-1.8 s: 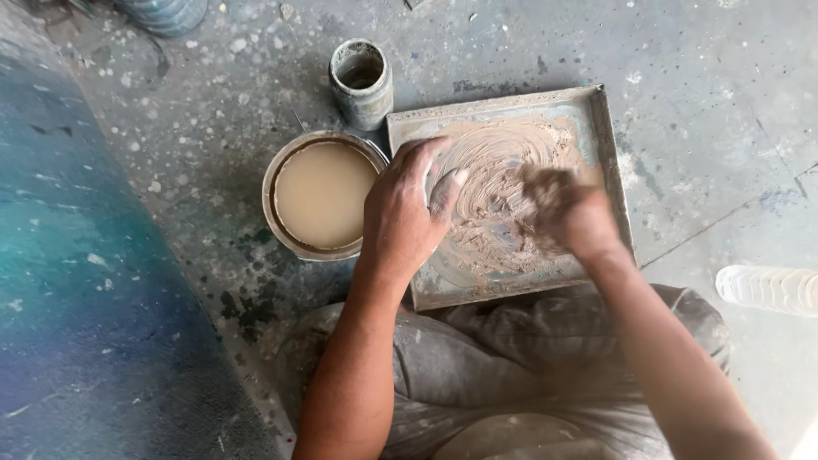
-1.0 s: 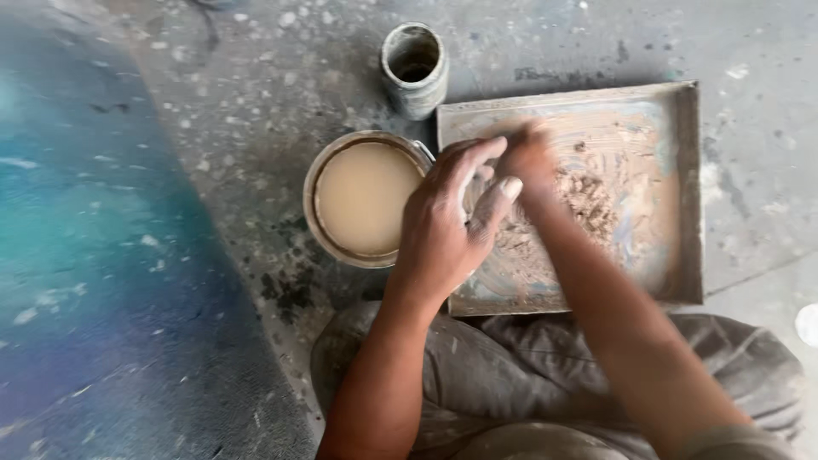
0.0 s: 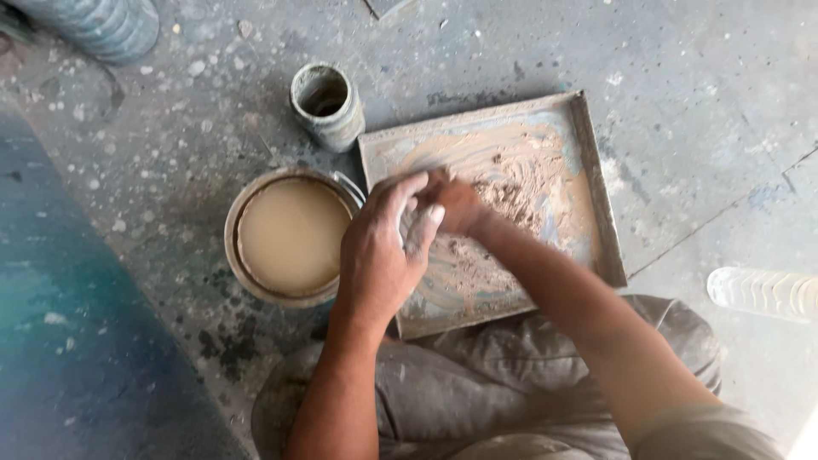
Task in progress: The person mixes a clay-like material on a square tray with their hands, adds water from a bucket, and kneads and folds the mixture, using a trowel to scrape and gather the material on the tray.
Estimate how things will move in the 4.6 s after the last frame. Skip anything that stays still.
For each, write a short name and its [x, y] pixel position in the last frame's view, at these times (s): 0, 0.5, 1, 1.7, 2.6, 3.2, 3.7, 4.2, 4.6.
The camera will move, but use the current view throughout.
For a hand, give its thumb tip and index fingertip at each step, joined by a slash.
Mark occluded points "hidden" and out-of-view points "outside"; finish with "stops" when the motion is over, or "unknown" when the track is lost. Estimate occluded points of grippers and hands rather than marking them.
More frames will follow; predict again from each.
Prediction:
lump of wet tan clay: [509, 199] [484, 217] [458, 181] [474, 198] [471, 189] [473, 196] [467, 192] [458, 206] [455, 227]
left hand: [437, 214]/[419, 178] [458, 224]/[443, 187] [440, 214]/[421, 176] [451, 230]/[437, 192] [488, 258]/[476, 215] [429, 217]/[407, 181] [436, 153]/[415, 116] outside outside
right hand: [419, 214]/[417, 200] [495, 226]/[491, 234] [446, 209]/[456, 160] [482, 199]/[483, 184] [548, 238]/[543, 221] [523, 138]/[532, 146] [421, 217]/[414, 180] [487, 249]/[462, 248] [473, 241]/[451, 237]

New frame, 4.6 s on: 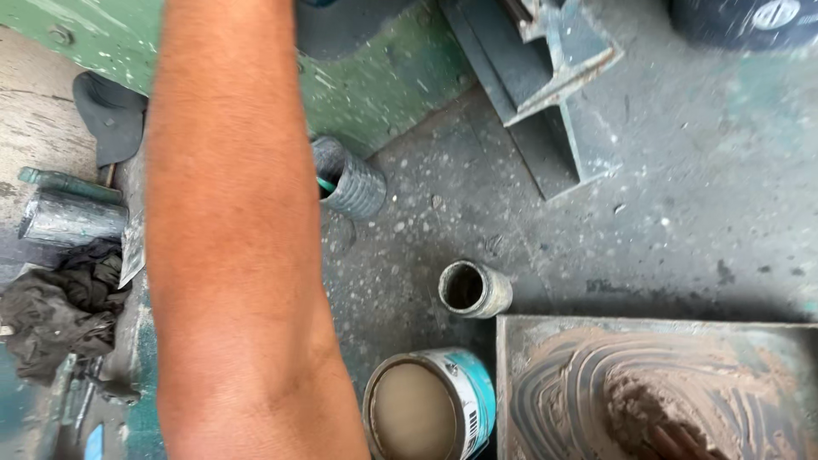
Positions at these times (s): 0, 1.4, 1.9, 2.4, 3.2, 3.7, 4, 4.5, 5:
lump of wet tan clay: [643, 417] hidden hidden [662, 393] [663, 395] [670, 406] [637, 371] [695, 431] [691, 439]
flat metal trowel: hidden outside outside outside outside outside outside [496, 450] outside
left hand: [410, 53]/[387, 50] outside outside outside outside outside outside outside outside/[520, 443]

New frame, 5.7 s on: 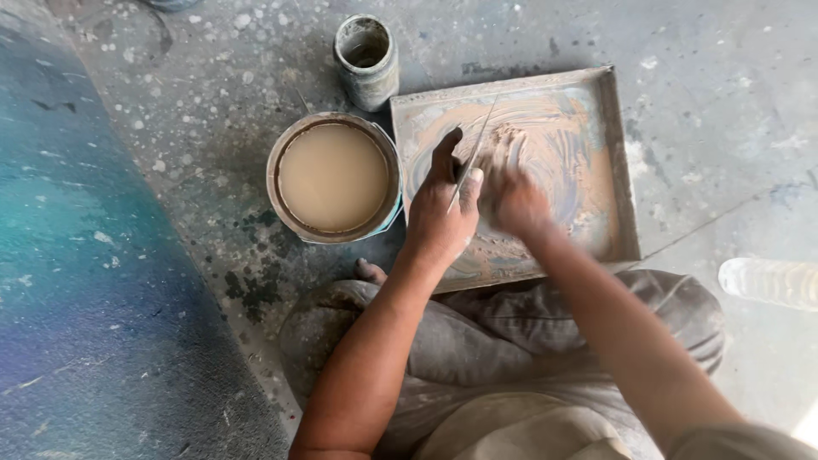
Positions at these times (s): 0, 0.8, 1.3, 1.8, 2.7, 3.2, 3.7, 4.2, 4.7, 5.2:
lump of wet tan clay: [504, 160] hidden hidden [511, 156] [500, 174] [492, 230] [547, 170] [546, 143] [547, 161] [537, 157]
flat metal trowel: [473, 156] [501, 162] [517, 177] [475, 164] [426, 141] [455, 131] [467, 133] [516, 195] [521, 201] [522, 192]
left hand: [476, 172]/[455, 129] [473, 205]/[440, 131] [476, 204]/[473, 141] [482, 196]/[467, 166] [448, 164]/[461, 159] [469, 157]/[481, 163] [475, 162]/[466, 181] [516, 218]/[486, 232] [521, 215]/[490, 201] [514, 216]/[488, 194]
right hand: [483, 190]/[490, 175] [495, 130]/[492, 117] [483, 230]/[481, 221] [496, 153]/[506, 126] [516, 150]/[534, 148] [482, 239]/[491, 223] [562, 143]/[555, 135] [565, 115]/[567, 101] [546, 140]/[544, 128] [542, 162]/[522, 161]

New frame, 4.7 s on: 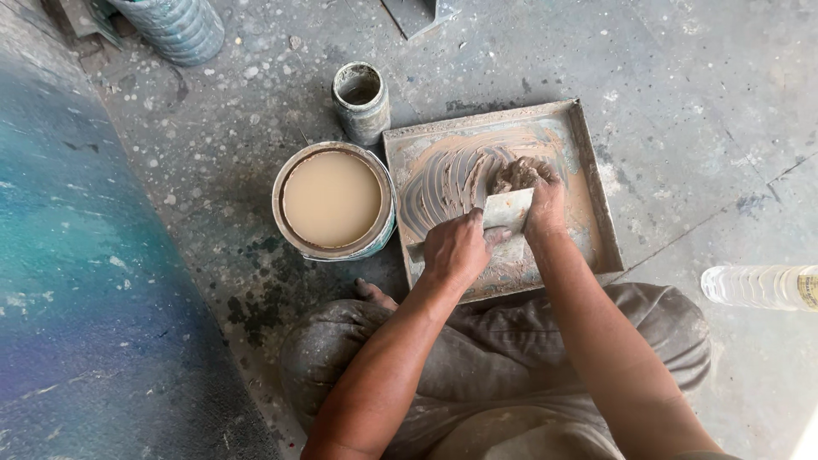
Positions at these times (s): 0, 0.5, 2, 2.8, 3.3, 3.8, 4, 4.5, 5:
flat metal trowel: [506, 220] [507, 212] [522, 216] [524, 218] [513, 206] [522, 206] [512, 200] [497, 195] [530, 214]
left hand: [507, 232]/[478, 221] [501, 235]/[476, 216] [512, 233]/[490, 218] [494, 232]/[493, 213] [493, 222]/[485, 206] [478, 218]/[479, 201] [469, 219]/[472, 196] [470, 212]/[466, 206] [495, 230]/[496, 212]
right hand: [526, 165]/[523, 156] [525, 186]/[506, 187] [556, 171]/[520, 172] [546, 207]/[519, 199] [526, 215]/[535, 191] [573, 173]/[518, 179] [550, 200]/[515, 194] [586, 218]/[528, 195] [672, 154]/[595, 114]

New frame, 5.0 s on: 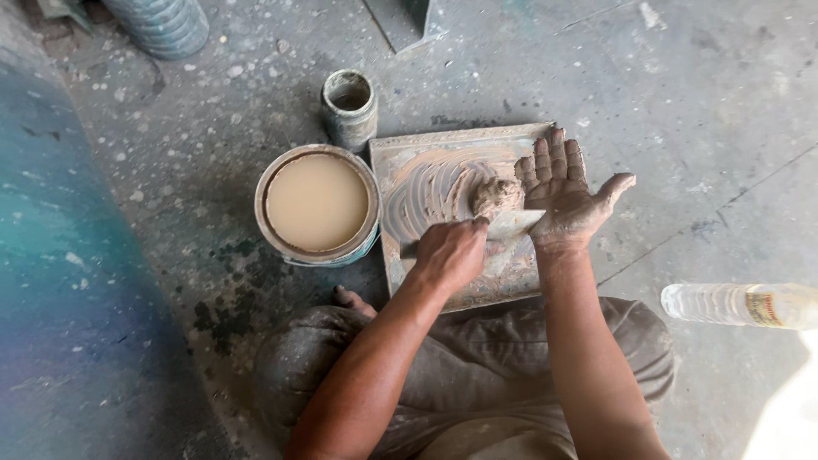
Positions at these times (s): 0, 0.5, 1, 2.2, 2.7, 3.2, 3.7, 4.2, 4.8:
flat metal trowel: [509, 229] [482, 210] [468, 191] [488, 224] [500, 227] [498, 229] [478, 211] [496, 238] [501, 235]
left hand: [475, 243]/[477, 226] [462, 224]/[450, 216] [473, 205]/[446, 212] [457, 234]/[456, 214] [483, 237]/[472, 229] [461, 237]/[462, 222] [444, 220]/[448, 207] [463, 238]/[466, 223] [470, 240]/[474, 227]
right hand: [639, 178]/[570, 138] [641, 211]/[559, 169] [630, 199]/[563, 168] [551, 210]/[504, 191] [627, 192]/[545, 165] [592, 208]/[519, 175] [523, 241]/[544, 183] [504, 303]/[496, 282] [493, 323]/[508, 298]

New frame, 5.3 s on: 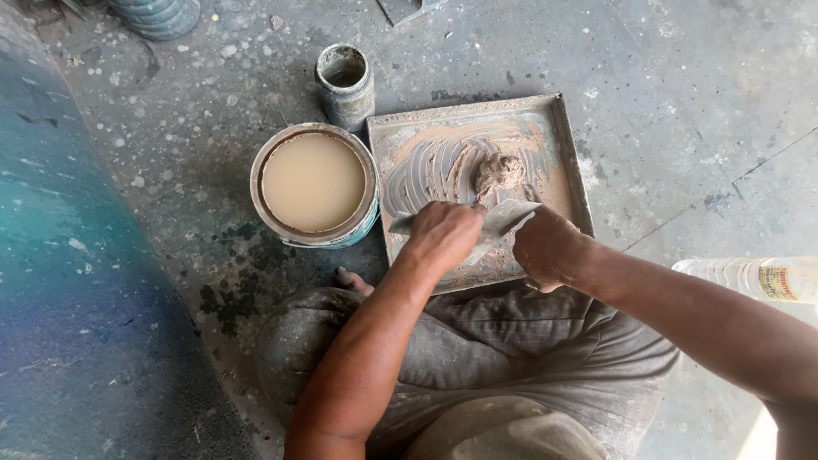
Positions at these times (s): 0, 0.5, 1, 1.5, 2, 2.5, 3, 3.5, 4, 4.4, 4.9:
flat metal trowel: [502, 222] [477, 213] [472, 199] [484, 198] [502, 213] [478, 207] [476, 213] [477, 216] [497, 223] [506, 210] [492, 203]
left hand: [459, 219]/[468, 210] [440, 213]/[446, 203] [465, 205]/[448, 199] [485, 206]/[458, 199] [468, 218]/[467, 211] [445, 210]/[449, 201] [465, 219]/[450, 217] [478, 224]/[453, 222] [487, 231]/[471, 222] [472, 223]/[470, 213] [470, 213]/[459, 200]
right hand: [531, 284]/[546, 264] [531, 282]/[558, 277] [528, 204]/[522, 187] [509, 218]/[523, 192] [532, 193]/[561, 151] [540, 191]/[536, 185] [542, 208]/[539, 197] [536, 187]/[537, 172] [587, 159]/[520, 172] [569, 183]/[504, 184] [563, 215]/[512, 192]

